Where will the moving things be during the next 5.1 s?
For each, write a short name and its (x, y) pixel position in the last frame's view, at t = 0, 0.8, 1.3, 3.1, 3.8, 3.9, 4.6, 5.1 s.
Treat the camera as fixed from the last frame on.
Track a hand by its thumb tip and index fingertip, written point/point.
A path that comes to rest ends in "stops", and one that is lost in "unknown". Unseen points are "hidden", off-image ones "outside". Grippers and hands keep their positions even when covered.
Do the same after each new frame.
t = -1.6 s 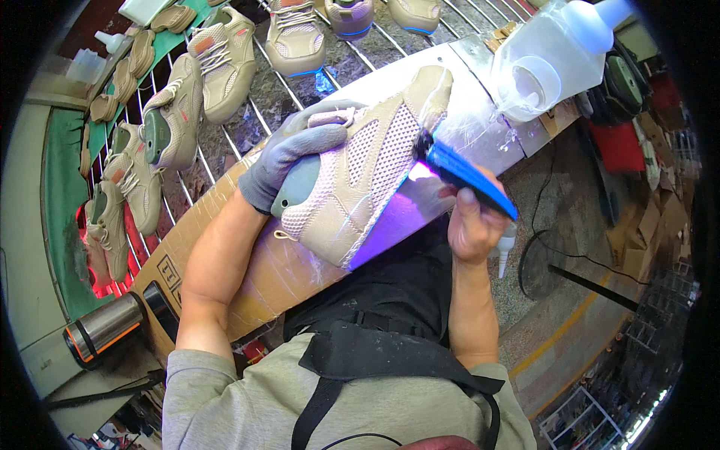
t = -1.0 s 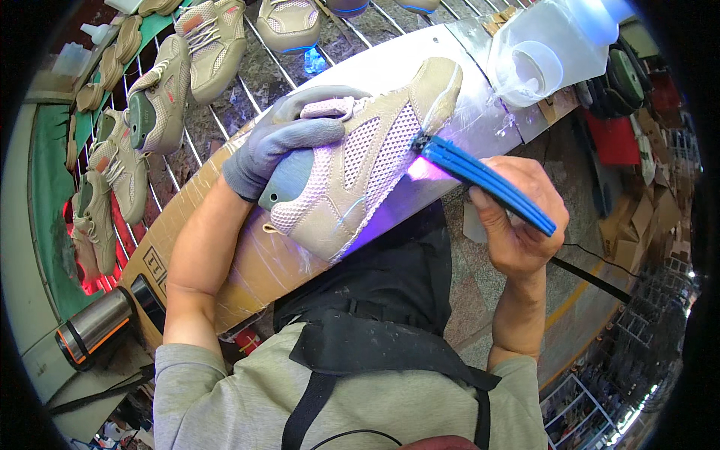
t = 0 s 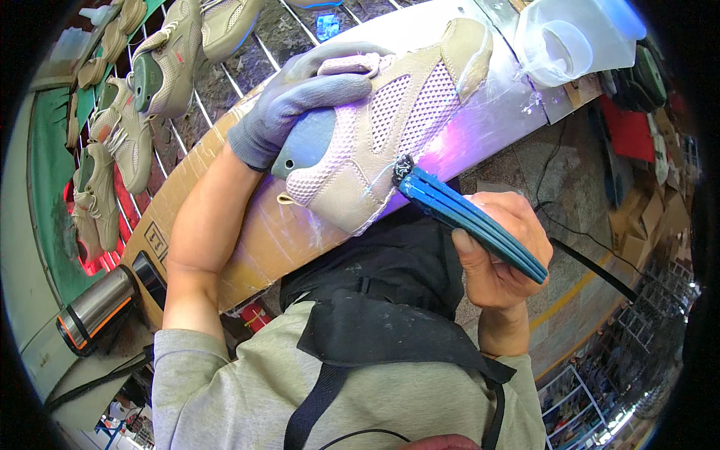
blue glue brush: (470, 220) (509, 168) (567, 55) (547, 281) (506, 289) (504, 280) (484, 240) (456, 136)
beige mesh sneaker on a last: (380, 129) (374, 128) (359, 110) (380, 115) (374, 87) (371, 72) (301, 134) (310, 157)
left hand: (356, 91)/(377, 55) (347, 92)/(370, 55) (306, 81)/(352, 51) outside/(414, 10) outside outside (280, 87)/(311, 33) (257, 106)/(309, 88)
right hand: (450, 225)/(472, 203) (499, 181)/(507, 162) (563, 54)/(567, 55) (527, 299)/(555, 253) (512, 280)/(532, 298) (514, 272)/(525, 291) (484, 267)/(508, 244) (457, 174)/(471, 156)

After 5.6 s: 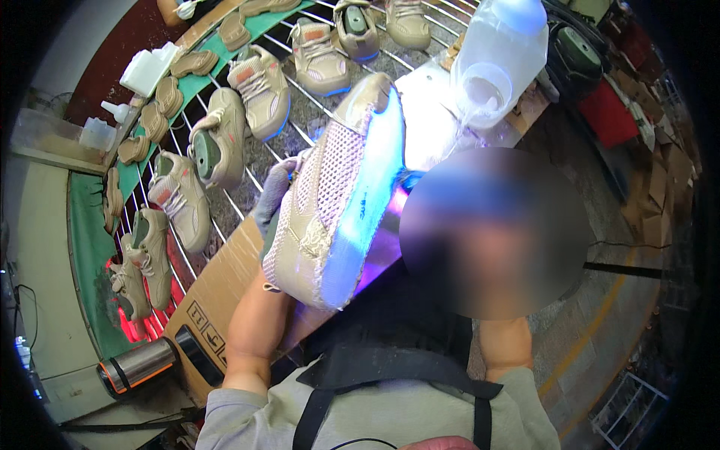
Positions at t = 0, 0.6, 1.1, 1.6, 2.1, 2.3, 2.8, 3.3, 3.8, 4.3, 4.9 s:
blue glue brush: (456, 193) (414, 163) (402, 167) (423, 166) (439, 150) (455, 134) (499, 85) (523, 91) (467, 165) (428, 173) (406, 236)
beige mesh sneaker on a last: (335, 193) outside outside (452, 4) (452, 4) (452, 4) (452, 4) hidden hidden hidden hidden
beige mesh sneaker on a last: (357, 29) (357, 29) (357, 29) (351, 32) outside (260, 146) (320, 132) (326, 233) (321, 239) stops
left hand: (277, 175)/(305, 154) outside outside (366, 18)/(344, 19) outside (159, 126)/(178, 90) (335, 156)/(370, 110) (327, 264)/(308, 216) (276, 255)/(271, 218) (269, 265)/(271, 222) (267, 262)/(269, 223)
right hand: (443, 226)/(446, 203) (421, 174)/(424, 158) (419, 191)/(421, 164) (422, 174)/(424, 159) (435, 157)/(435, 159) (452, 139)/(451, 152) (498, 89)/(503, 84) (528, 90)/(524, 95) (479, 167)/(469, 163) (442, 175)/(438, 172) (401, 240)/(402, 222)

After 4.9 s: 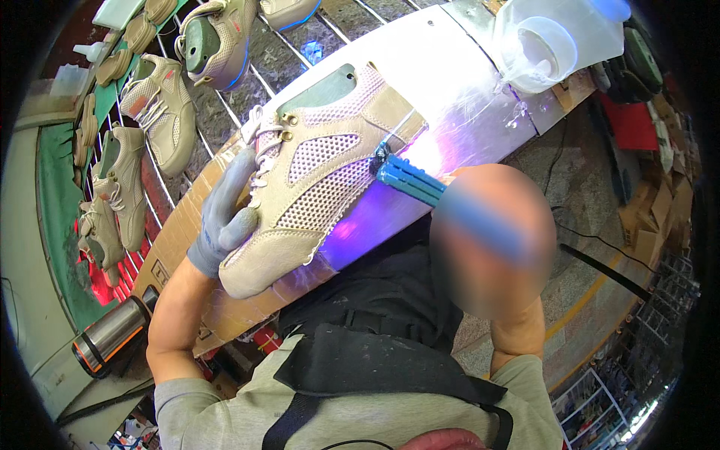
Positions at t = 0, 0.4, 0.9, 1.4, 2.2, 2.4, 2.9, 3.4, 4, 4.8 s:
blue glue brush: (450, 202) (446, 209) (465, 160) (441, 210) (399, 271) (394, 282) (370, 317) (330, 352) (434, 295) (455, 366)
beige mesh sneaker on a last: (315, 180) (314, 179) (306, 170) (304, 167) (311, 178) (312, 177) (312, 181) (311, 186) (318, 225) (317, 237)
left hand: (247, 208)/(253, 153) (249, 207)/(251, 155) (272, 214)/(261, 155) (270, 206)/(255, 160) (243, 209)/(245, 150) (250, 212)/(244, 152) (260, 220)/(261, 208) (259, 228)/(262, 212) (310, 276)/(266, 231) (301, 295)/(277, 241)
right hand: (439, 205)/(451, 184) (437, 209)/(445, 183) (457, 177)/(453, 163) (415, 230)/(423, 212) (385, 289)/(395, 267) (379, 301)/(388, 280) (356, 322)/(366, 308) (348, 341)/(331, 336) (429, 327)/(435, 291) (468, 368)/(480, 342)

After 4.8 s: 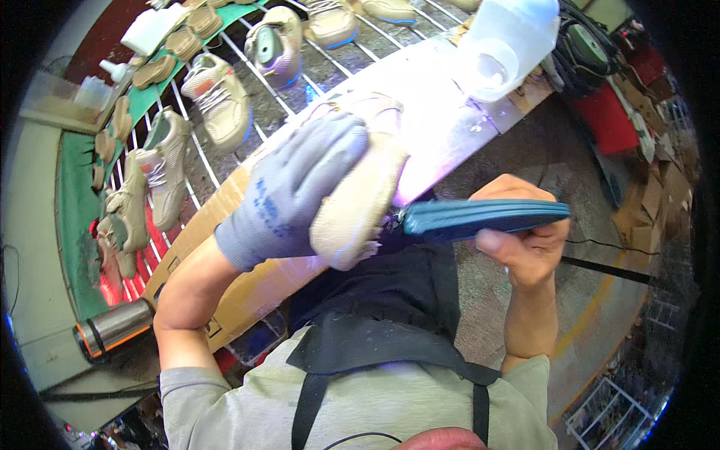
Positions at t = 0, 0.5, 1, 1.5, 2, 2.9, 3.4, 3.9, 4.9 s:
blue glue brush: (478, 218) (499, 67) (513, 79) (491, 161) (478, 158) (488, 261) (502, 262) (544, 151) (493, 70)
beige mesh sneaker on a last: (360, 186) (340, 108) (323, 156) (348, 184) (346, 189) (385, 168) (419, 129) (382, 75) (270, 120)
left hand: (355, 212)/(363, 132) (364, 175)/(343, 48) (346, 206)/(346, 96) (354, 212)/(350, 122) (359, 218)/(365, 124) (369, 194)/(387, 102) (376, 177)/(413, 99) (354, 148)/(399, 56) (232, 177)/(251, 129)
right hand: (487, 216)/(487, 191) (502, 71)/(505, 66) (524, 80)/(517, 81) (513, 167)/(494, 151) (494, 171)/(480, 156) (467, 272)/(513, 244) (514, 267)/(521, 232) (547, 159)/(546, 128) (492, 74)/(497, 72)

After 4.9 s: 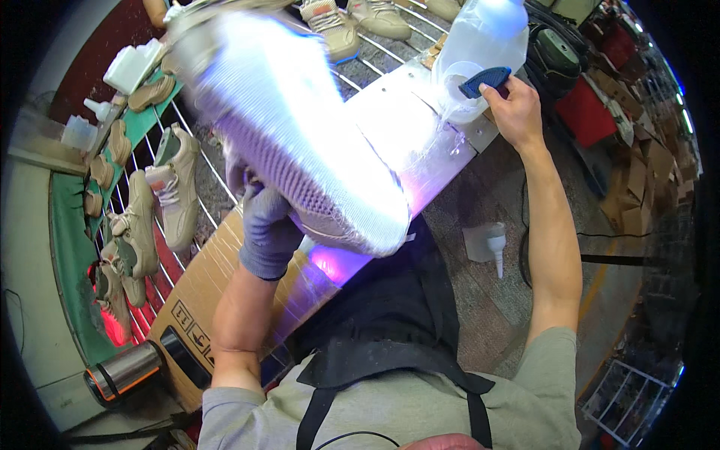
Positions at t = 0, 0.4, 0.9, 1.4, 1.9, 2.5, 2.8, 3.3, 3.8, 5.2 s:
blue glue brush: (485, 82) (488, 86) (504, 120) (476, 133) (461, 182) (435, 210) (409, 249) (424, 187) (418, 238) (483, 95)
beige mesh sneaker on a last: (298, 135) (331, 164) (343, 192) (341, 207) (346, 212) (340, 217) (339, 221) (325, 211) (327, 222) (310, 219)
left hand: (265, 189)/(277, 144) (293, 168)/(311, 147) (299, 187)/(316, 165) (282, 223)/(309, 182) (283, 224)/(308, 183) (295, 216)/(315, 177) (300, 212)/(317, 173) (291, 189)/(311, 167) (299, 201)/(319, 181) (267, 211)/(292, 178)
right hand: (485, 86)/(488, 84) (486, 87)/(488, 93) (508, 120)/(499, 118) (484, 144)/(478, 136) (456, 197)/(462, 171) (425, 221)/(424, 193) (410, 246)/(399, 219) (430, 205)/(431, 178) (413, 243)/(415, 221) (478, 102)/(483, 100)

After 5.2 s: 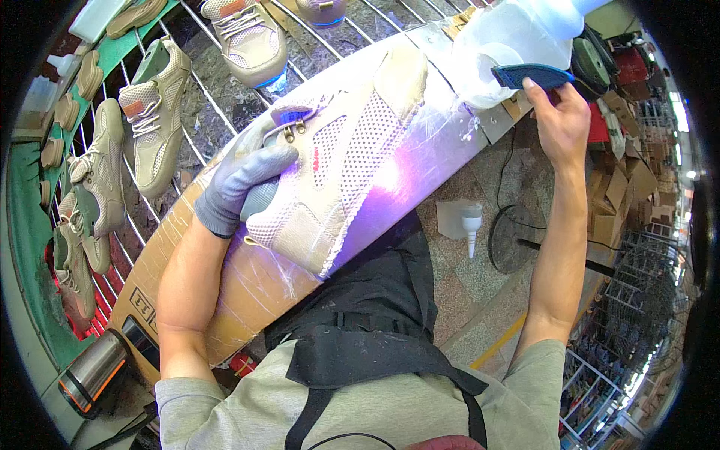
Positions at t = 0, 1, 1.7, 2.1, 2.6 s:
blue glue brush: (531, 77) (479, 199) (491, 223) (485, 217) (502, 278)
beige mesh sneaker on a last: (338, 163) (343, 157) (339, 158) (344, 165) (330, 177)
left hand: (288, 146)/(313, 112) (288, 113)/(320, 102) (306, 150)/(304, 101) (299, 155)/(300, 102) (283, 100)/(337, 73)
right hand: (527, 81)/(528, 80) (498, 221)/(502, 198) (492, 259)/(502, 219) (501, 241)/(510, 217) (489, 293)/(500, 268)

